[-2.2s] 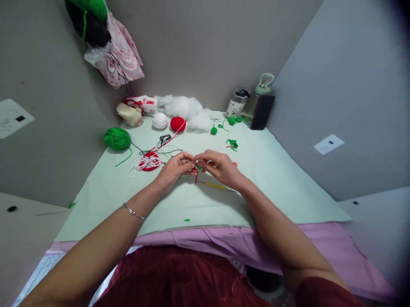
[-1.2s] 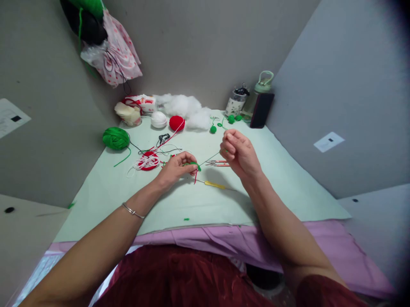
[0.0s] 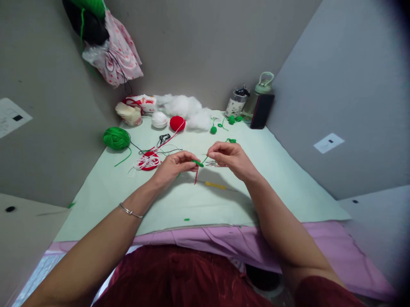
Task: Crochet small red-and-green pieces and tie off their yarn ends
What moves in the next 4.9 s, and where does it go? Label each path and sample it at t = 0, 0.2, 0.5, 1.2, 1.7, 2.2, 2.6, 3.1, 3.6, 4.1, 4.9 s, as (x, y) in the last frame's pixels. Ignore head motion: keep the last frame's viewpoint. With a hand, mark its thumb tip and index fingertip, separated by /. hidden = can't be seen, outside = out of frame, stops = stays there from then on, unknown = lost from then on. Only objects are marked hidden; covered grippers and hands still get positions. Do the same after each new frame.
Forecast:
small red-and-green crochet piece: (198, 164) (197, 164) (197, 164) (198, 167) (198, 170) (195, 170) (199, 166) (197, 165) (199, 169) stops
thin metal yarn needle: (207, 155) (204, 160) (203, 161) (200, 161) (203, 156) (206, 149) (207, 157) (203, 162) (200, 164) (206, 157) (215, 144)
right hand: (208, 154)/(209, 157) (204, 159)/(204, 162) (206, 159)/(205, 161) (200, 161)/(200, 162) (198, 166)/(194, 167) (208, 151)/(209, 153) (209, 155)/(208, 157) (209, 158)/(205, 161) (203, 162)/(201, 165) (199, 166)/(194, 168) (217, 144)/(216, 145)

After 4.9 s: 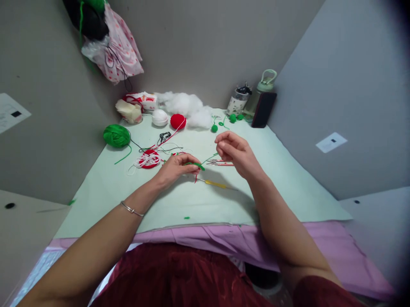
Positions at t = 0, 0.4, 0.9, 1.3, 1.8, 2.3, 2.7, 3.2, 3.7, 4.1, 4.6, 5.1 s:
small red-and-green crochet piece: (199, 168) (199, 165) (199, 166) (199, 168) (198, 164) (199, 165) (197, 168) (195, 164) (192, 160) (193, 160) stops
thin metal yarn needle: (216, 142) (204, 159) (203, 161) (202, 163) (200, 159) (204, 154) (208, 150) (214, 143) (200, 156) (199, 157) (199, 156) (199, 159)
left hand: (200, 168)/(200, 165) (199, 165)/(202, 163) (199, 166)/(202, 164) (199, 166)/(201, 165) (199, 162)/(198, 160) (199, 163)/(197, 160) (199, 165)/(193, 162) (198, 163)/(195, 159) (195, 156)/(193, 154) (195, 157)/(194, 155) (196, 157)/(193, 155) (196, 159)/(196, 157)
right hand: (218, 142)/(216, 144) (209, 156)/(204, 158) (208, 157)/(203, 161) (207, 158)/(203, 162) (204, 158)/(201, 160) (200, 160)/(193, 160) (198, 159)/(196, 162) (216, 141)/(215, 145) (204, 157)/(202, 159) (204, 158)/(202, 161) (204, 158)/(203, 161) (200, 159)/(199, 161)

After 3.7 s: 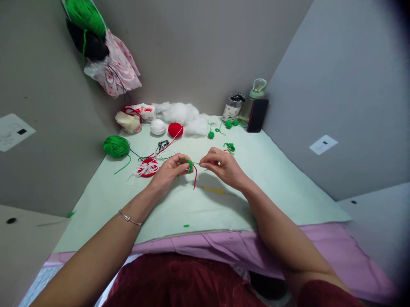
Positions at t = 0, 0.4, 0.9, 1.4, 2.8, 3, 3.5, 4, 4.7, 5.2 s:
thin metal yarn needle: (197, 163) (196, 164) (196, 163) (196, 166) hidden (209, 149) (196, 164) (195, 165) hidden hidden
right hand: (201, 164)/(199, 166) (201, 165)/(200, 168) (201, 165)/(200, 168) (198, 166)/(196, 168) (211, 148)/(212, 155) (212, 147)/(211, 151) (201, 164)/(198, 167) (199, 165)/(197, 168) (195, 168)/(190, 164) (196, 163)/(195, 167)

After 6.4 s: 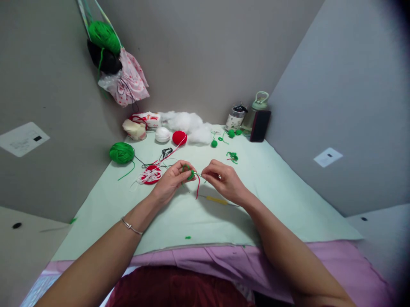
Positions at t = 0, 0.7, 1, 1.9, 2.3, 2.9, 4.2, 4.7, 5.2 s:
small red-and-green crochet piece: (191, 174) (194, 176) (195, 179) (195, 183) (198, 184) (196, 178) (189, 172) (190, 172) (193, 174)
thin metal yarn needle: (199, 174) (197, 174) hidden hidden (204, 160) (203, 160) (198, 173) stops
left hand: (194, 171)/(192, 169) (196, 173)/(191, 171) (199, 176)/(193, 171) (202, 179)/(196, 175) (203, 181)/(194, 179) (201, 180)/(198, 180) (195, 174)/(193, 173) (196, 175)/(195, 172) (198, 176)/(197, 174)
right hand: (203, 175)/(202, 179) (198, 176)/(199, 177) (199, 174)/(194, 173) (196, 173)/(198, 178) (201, 165)/(201, 168) (205, 161)/(207, 168) (205, 173)/(202, 178) (201, 173)/(199, 177) (199, 173)/(200, 178)

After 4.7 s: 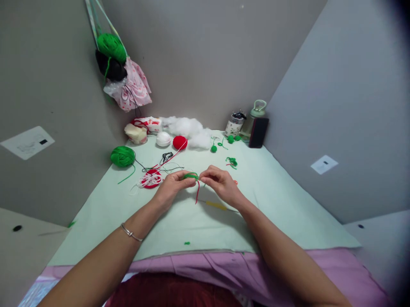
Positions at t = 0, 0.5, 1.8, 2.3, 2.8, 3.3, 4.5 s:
small red-and-green crochet piece: (191, 177) (194, 179) (197, 186) (198, 189) (197, 188) (200, 193) (194, 183)
thin metal yarn needle: (198, 177) (199, 179) (198, 182) (198, 182) (199, 180) (207, 167) hidden
left hand: (197, 179)/(196, 177) (198, 181)/(197, 179) (203, 189)/(202, 190) (204, 192)/(205, 192) (205, 193)/(199, 190) (206, 195)/(200, 195) (199, 184)/(194, 177)
right hand: (201, 178)/(199, 182) (199, 178)/(201, 183) (199, 181)/(200, 184) (197, 181)/(199, 184) (199, 178)/(203, 181) (205, 168)/(209, 173) (202, 183)/(195, 167)

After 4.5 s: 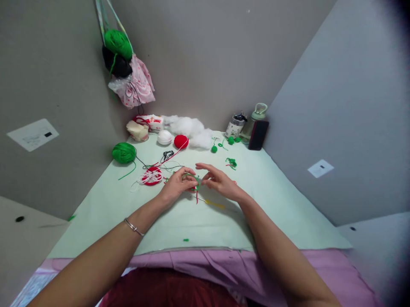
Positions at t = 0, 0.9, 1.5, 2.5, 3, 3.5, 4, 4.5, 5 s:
small red-and-green crochet piece: (195, 182) (190, 184) (192, 188) (191, 183) (191, 184) (194, 188) (194, 191) stops
thin metal yarn needle: hidden (200, 181) (202, 180) (209, 172) stops
orange-handled thread snips: hidden hidden hidden (220, 191) (218, 183) (208, 188) stops
left hand: (200, 182)/(195, 175) (187, 171)/(186, 170) (201, 185)/(200, 185) (195, 173)/(192, 177) (197, 173)/(193, 177) (199, 177)/(196, 182) (200, 179)/(197, 184) (201, 181)/(198, 186) (199, 182)/(197, 187)
right hand: (203, 182)/(196, 165) (201, 178)/(201, 183) (201, 178)/(201, 182) (222, 192)/(218, 186) (213, 176)/(217, 187) (203, 190)/(206, 198) (202, 191)/(203, 198) stops

